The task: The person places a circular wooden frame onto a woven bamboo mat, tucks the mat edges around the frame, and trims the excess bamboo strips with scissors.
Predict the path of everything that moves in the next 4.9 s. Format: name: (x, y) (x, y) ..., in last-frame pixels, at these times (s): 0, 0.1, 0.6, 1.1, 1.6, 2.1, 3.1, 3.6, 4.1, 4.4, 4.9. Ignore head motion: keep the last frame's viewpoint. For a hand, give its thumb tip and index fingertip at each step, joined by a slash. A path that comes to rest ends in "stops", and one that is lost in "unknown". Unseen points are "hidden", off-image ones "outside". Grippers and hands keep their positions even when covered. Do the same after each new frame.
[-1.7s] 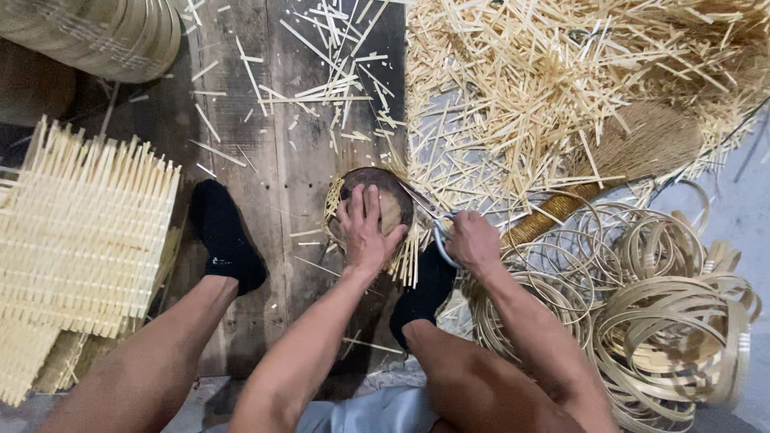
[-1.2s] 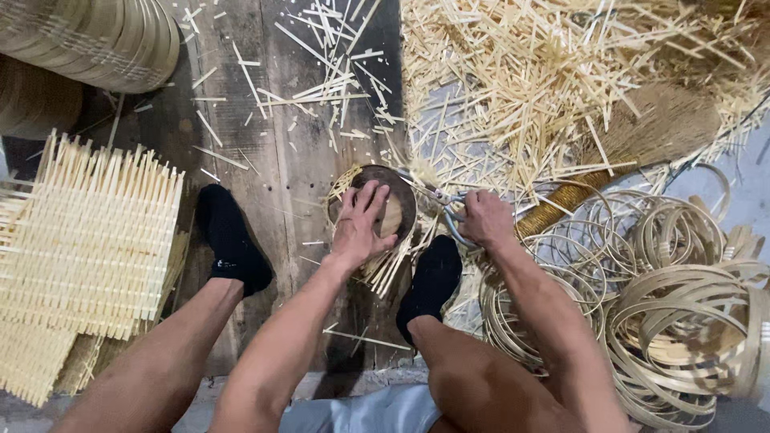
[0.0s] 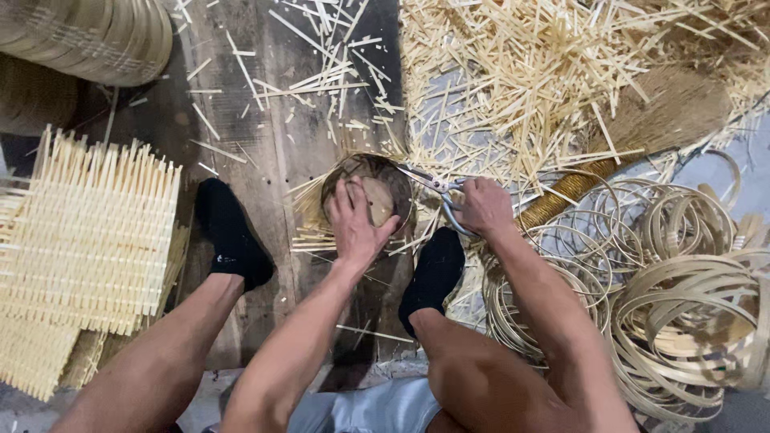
metal scissors: (438, 186) (435, 183) (423, 176) (421, 176) (426, 183) (431, 188) (438, 188) (443, 187) (482, 159) stops
round dark wooden mold: (367, 198) (375, 200) (375, 203) (376, 202) (376, 207) (375, 210) (375, 211) (377, 212) (385, 213) (386, 216) (379, 216)
round woven bamboo tray: (365, 202) (373, 203) (374, 203) (374, 203) (375, 207) (375, 210) (373, 212) (375, 213) (382, 214) (384, 218) (377, 217)
left hand: (398, 222)/(352, 176) (395, 224)/(363, 176) (379, 240)/(384, 182) (392, 228)/(376, 174) (381, 244)/(392, 186) (391, 233)/(380, 177) (382, 245)/(405, 209) (383, 252)/(409, 225) (372, 166)/(363, 160) (379, 171)/(372, 170) (328, 206)/(322, 215)
right hand: (451, 200)/(467, 185) (440, 202)/(469, 183) (435, 192)/(458, 169) (435, 199)/(463, 175) (436, 201)/(466, 183) (446, 204)/(467, 188) (452, 206)/(472, 195) (452, 201)/(472, 197) (454, 198)/(464, 188) (418, 200)/(421, 202) (413, 220)/(418, 221)

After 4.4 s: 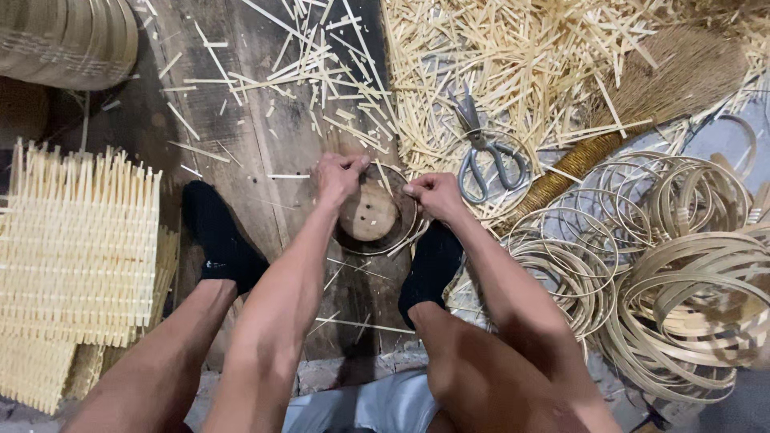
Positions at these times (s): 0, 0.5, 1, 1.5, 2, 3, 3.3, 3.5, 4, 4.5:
round dark wooden mold: (373, 209) (366, 210) (361, 216) (354, 198) (352, 218) (358, 222) (319, 203) (313, 207) (319, 216) hidden
round woven bamboo tray: (374, 209) (367, 207) (368, 209) (363, 191) (354, 193) hidden hidden hidden hidden hidden
woven bamboo mat: (77, 250) (77, 250) (77, 250) (77, 250) (77, 250) (77, 250) (77, 250) (77, 250) (233, 171) (347, 185)
left hand: (366, 160)/(359, 159) (315, 200)/(311, 208) (324, 211)/(322, 210) (345, 228)/(350, 222) (345, 217)/(339, 189) (346, 186)/(343, 192) (294, 196)/(286, 179) (132, 222)/(72, 191) (261, 232)/(262, 213) (290, 203)/(269, 194)
right hand: (408, 189)/(411, 190) (404, 210)/(409, 210) (404, 210)/(407, 211) (399, 214)/(399, 222) (360, 226)/(390, 187) (405, 211)/(385, 200) (373, 198)/(368, 199) (370, 206)/(362, 203) (402, 181)/(395, 174) (385, 200)/(392, 182)

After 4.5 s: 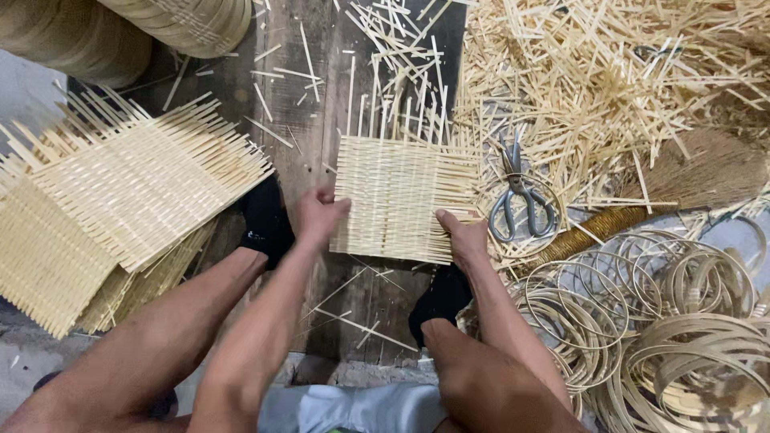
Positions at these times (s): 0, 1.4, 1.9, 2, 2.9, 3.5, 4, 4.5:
woven bamboo mat: (397, 198) (405, 195) (427, 184) stops
thin bamboo ring: (526, 207) (544, 229) (508, 223) (514, 256) (481, 315) (441, 221) (440, 218) (410, 186)
left hand: (350, 201)/(332, 189) (396, 248)/(412, 205) (434, 152)/(451, 160) (452, 183)/(456, 198) (441, 180)/(431, 238) (393, 141)/(406, 157) (401, 136)/(391, 158) (370, 175)/(368, 164)
right hand: (438, 215)/(445, 202) (534, 244)/(533, 241) (551, 240)/(597, 183) (525, 231)/(554, 187) (435, 243)/(460, 235) (541, 166)/(505, 171) (513, 164)/(524, 196) (455, 183)/(463, 174)

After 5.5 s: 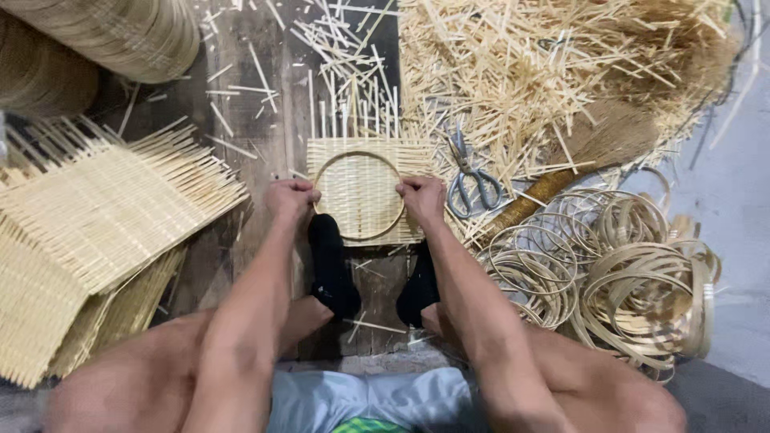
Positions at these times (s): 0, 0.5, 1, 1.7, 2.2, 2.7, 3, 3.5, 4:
round dark wooden mold: hidden hidden hidden hidden hidden hidden hidden (383, 189) (361, 206)
woven bamboo mat: (363, 191) (363, 191) (363, 191) (384, 186) (377, 190) (367, 195) (365, 202) (386, 177) (369, 214)
thin bamboo ring: (359, 196) (356, 192) (364, 195) (377, 200) (370, 201) (367, 196) (365, 203) (383, 186) (362, 207)
left hand: (316, 194)/(308, 188) (317, 189)/(311, 184) (330, 182)/(320, 170) (371, 156)/(373, 148) (369, 158)/(369, 151) (366, 151)/(364, 147) (363, 155)/(358, 160) (397, 176)/(388, 147) (348, 248)/(354, 238)
right hand: (400, 187)/(405, 180) (401, 179)/(405, 173) (377, 220)/(383, 167) (353, 244)/(355, 206) (350, 242)/(349, 205) (370, 153)/(368, 146) (371, 154)/(372, 162) (482, 154)/(483, 147) (468, 214)/(477, 203)

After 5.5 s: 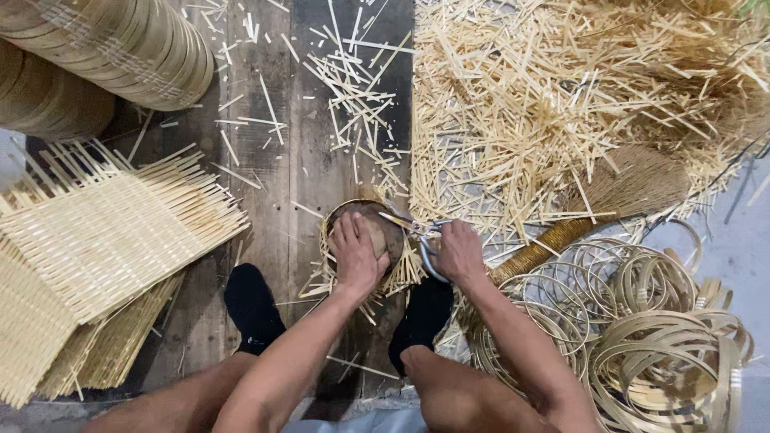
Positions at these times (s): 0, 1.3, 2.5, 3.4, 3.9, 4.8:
left hand: (388, 258)/(355, 215) (389, 264)/(360, 217) (377, 275)/(370, 216) (366, 287)/(389, 238) (377, 277)/(384, 228) (380, 270)/(376, 219)
right hand: (428, 244)/(449, 233) (435, 245)/(458, 235) (435, 239)/(446, 227) (430, 243)/(442, 227) (442, 235)/(450, 232) (425, 235)/(428, 209)

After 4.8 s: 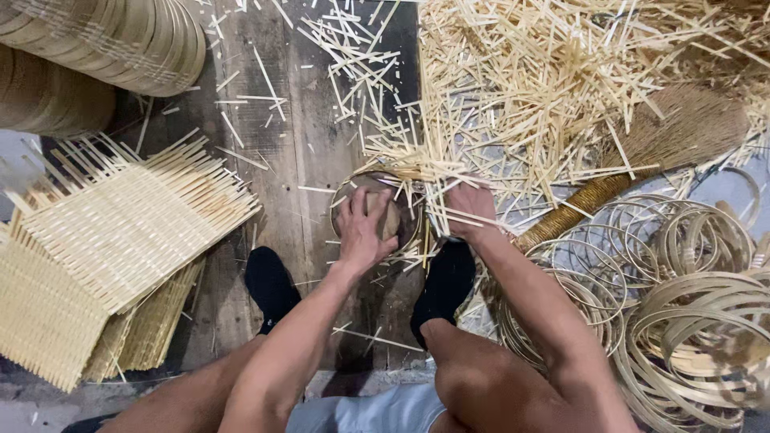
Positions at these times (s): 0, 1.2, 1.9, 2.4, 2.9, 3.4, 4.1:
metal scissors: (428, 192) (439, 207) (483, 191) stops
round dark wooden mold: (375, 215) (375, 227) (375, 229) (382, 238) (381, 231) (374, 220) (393, 221)
woven bamboo mat: (375, 215) (375, 227) (375, 229) (382, 238) (381, 231) (374, 220) (381, 209)
thin bamboo ring: (375, 215) (375, 227) (375, 229) (382, 238) (381, 231) (374, 220) (384, 211)
left hand: (395, 242)/(386, 189) (366, 265)/(403, 227) (379, 187)/(371, 180) (389, 189)/(385, 186) (349, 223)/(344, 220) (351, 243)/(359, 241) (364, 218)/(366, 201)
right hand: (441, 202)/(442, 175) (462, 211)/(469, 203) (463, 225)/(489, 203) (416, 222)/(421, 226) (422, 232)/(426, 233) (411, 236)/(414, 246) (386, 246)/(410, 211)

